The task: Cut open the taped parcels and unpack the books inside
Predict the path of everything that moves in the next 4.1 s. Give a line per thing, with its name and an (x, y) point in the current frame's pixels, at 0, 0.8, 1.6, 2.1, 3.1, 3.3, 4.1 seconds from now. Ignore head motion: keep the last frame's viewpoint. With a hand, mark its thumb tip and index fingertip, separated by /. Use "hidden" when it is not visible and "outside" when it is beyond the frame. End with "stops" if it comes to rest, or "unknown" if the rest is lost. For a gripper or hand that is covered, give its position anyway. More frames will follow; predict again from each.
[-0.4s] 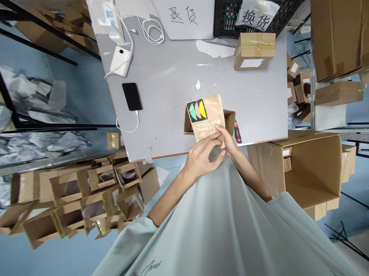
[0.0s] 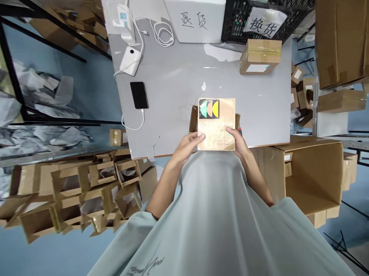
tan paperback book: (217, 124) (211, 118) (190, 115) (199, 116) (240, 98) (249, 93) (202, 105)
left hand: (206, 134)/(206, 134) (196, 140)/(196, 139) (185, 140)/(186, 136) (190, 134)/(193, 129) (236, 123)/(234, 118) (244, 132)/(248, 118) (188, 114)/(191, 112)
right hand: (225, 126)/(219, 127) (212, 143)/(213, 136) (184, 153)/(180, 144) (204, 131)/(210, 127) (230, 125)/(233, 113) (243, 110)/(236, 112) (210, 114)/(209, 112)

